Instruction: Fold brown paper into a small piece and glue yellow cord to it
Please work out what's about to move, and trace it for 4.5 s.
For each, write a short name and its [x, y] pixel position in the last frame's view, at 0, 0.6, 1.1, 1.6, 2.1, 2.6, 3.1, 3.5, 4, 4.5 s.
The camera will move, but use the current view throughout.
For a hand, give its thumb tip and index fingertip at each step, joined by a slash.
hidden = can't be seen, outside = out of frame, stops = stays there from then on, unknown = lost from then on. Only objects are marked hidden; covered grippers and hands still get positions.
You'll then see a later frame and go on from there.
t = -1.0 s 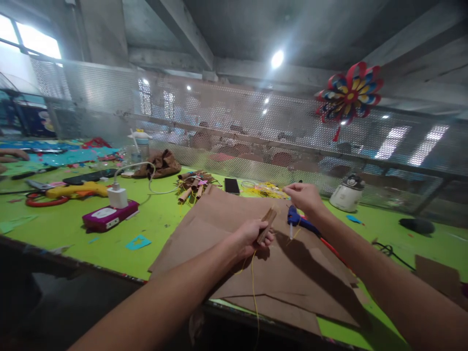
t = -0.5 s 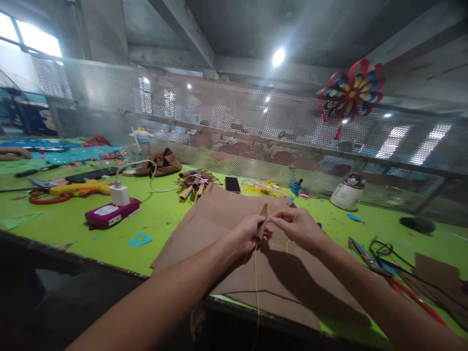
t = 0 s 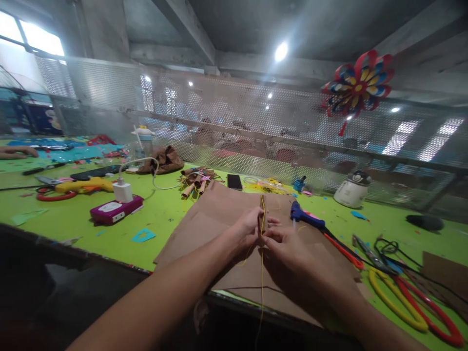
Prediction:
small folded brown paper piece: [262, 216] [261, 218] [270, 217] [271, 216] [272, 214] [256, 204] [255, 205] [270, 210] [280, 221] [282, 220]
thin yellow cord: [262, 252] [264, 258] [272, 265] [272, 266] [272, 267] [264, 257] [253, 259] [265, 273] [267, 278] [267, 279]
left hand: [233, 215]/[245, 220] [232, 215]/[236, 214] [239, 217]/[246, 224] [244, 217]/[250, 224] [239, 212]/[246, 215] [226, 204]/[230, 203] [227, 205]/[231, 204] [237, 209]/[246, 214] [248, 216]/[254, 228] [248, 219]/[248, 233]
right hand: [232, 239]/[231, 249] [232, 246]/[235, 261] [243, 207]/[245, 205] [244, 210]/[243, 206] [256, 207]/[250, 197] [227, 243]/[228, 252] [228, 265]/[234, 274] [257, 201]/[254, 200] [254, 203]/[252, 200] [256, 212]/[252, 204]

